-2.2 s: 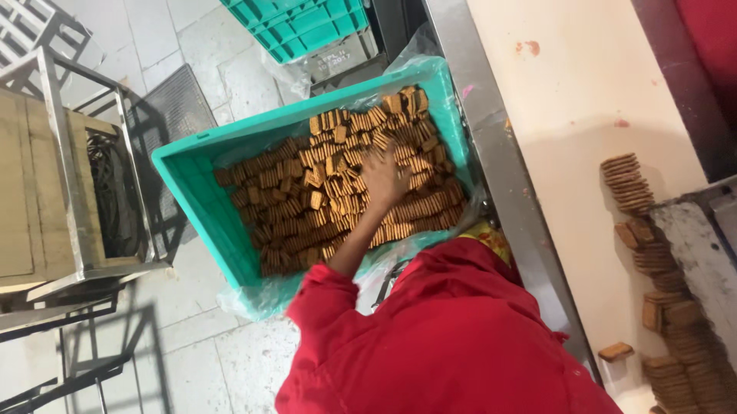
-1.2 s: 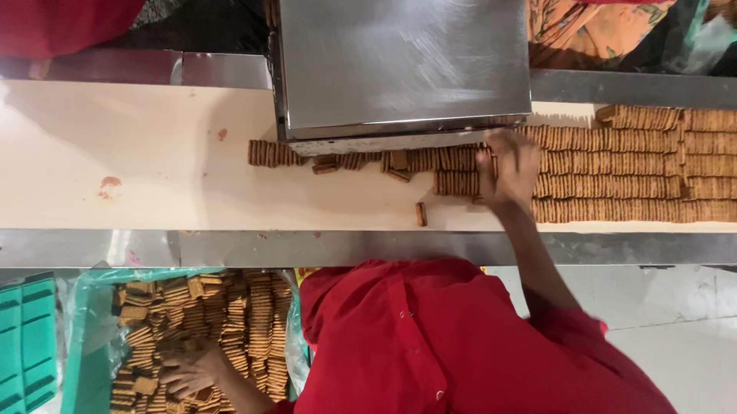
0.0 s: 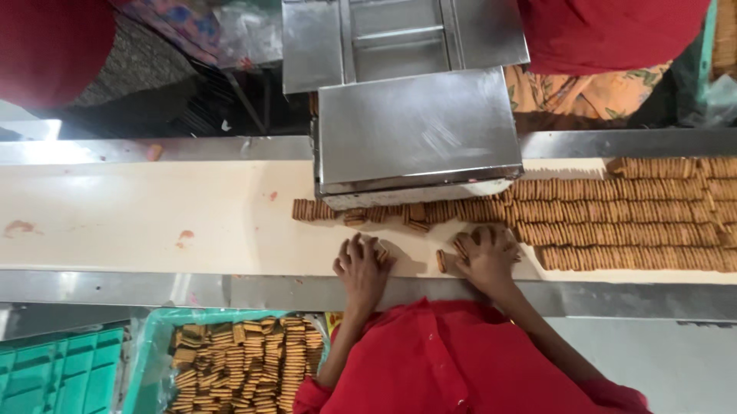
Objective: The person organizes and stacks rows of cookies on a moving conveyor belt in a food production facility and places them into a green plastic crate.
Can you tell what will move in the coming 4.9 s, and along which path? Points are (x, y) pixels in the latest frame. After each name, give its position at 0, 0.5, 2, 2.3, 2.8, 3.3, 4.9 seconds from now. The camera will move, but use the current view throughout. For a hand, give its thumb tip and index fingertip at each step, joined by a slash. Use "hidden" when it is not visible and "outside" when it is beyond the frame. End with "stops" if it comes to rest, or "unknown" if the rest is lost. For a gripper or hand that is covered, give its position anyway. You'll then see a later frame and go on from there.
first stack of cookies: (472, 245) (466, 237) (407, 83) (404, 60) (397, 71) stops
left hand: (391, 260)/(373, 238) (387, 252)/(379, 229) (383, 88)/(378, 57) (356, 55)/(358, 52) (352, 63)/(354, 48) (352, 73)/(358, 64) (213, 349)/(177, 375)
right hand: (459, 259)/(464, 236) (455, 252)/(457, 227) (405, 74)/(397, 43) (431, 27)/(427, 17) (423, 46)/(413, 33) (432, 60)/(416, 52) (409, 100)/(402, 85)

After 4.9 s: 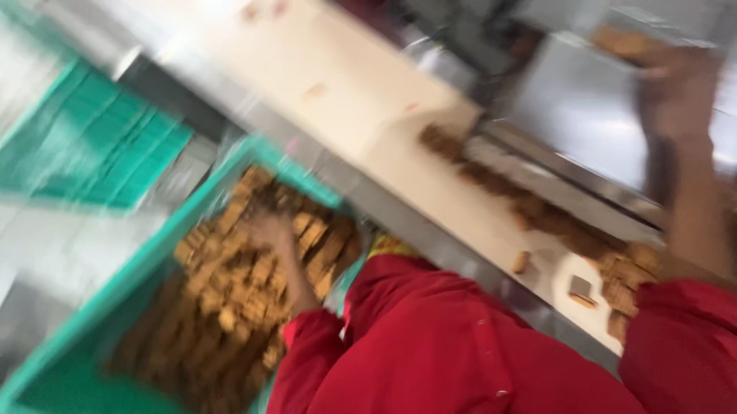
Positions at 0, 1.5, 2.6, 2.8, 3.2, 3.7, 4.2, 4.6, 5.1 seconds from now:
second stack of cookies: hidden (616, 300) (527, 260) (529, 266) (539, 264) (511, 247) (479, 234) (510, 238) (615, 136)
small bunch of cookies: hidden hidden (648, 345) (648, 345) (646, 341) (641, 337) (634, 327) (648, 310) hidden
left hand: (285, 192)/(247, 193) (251, 175)/(237, 170) (508, 262)/(530, 240) (515, 279)/(537, 248) (539, 301)/(558, 257) (521, 273)/(539, 256) (496, 260)/(510, 238) (518, 262)/(537, 233) (597, 145)/(623, 101)
right hand: (649, 77)/(651, 57) (593, 291)/(634, 302) (514, 260)/(540, 250) (514, 280)/(549, 256) (595, 322)/(661, 335) (598, 324)/(627, 317) (596, 313)/(611, 299) (612, 301)/(639, 283) (603, 163)/(637, 110)

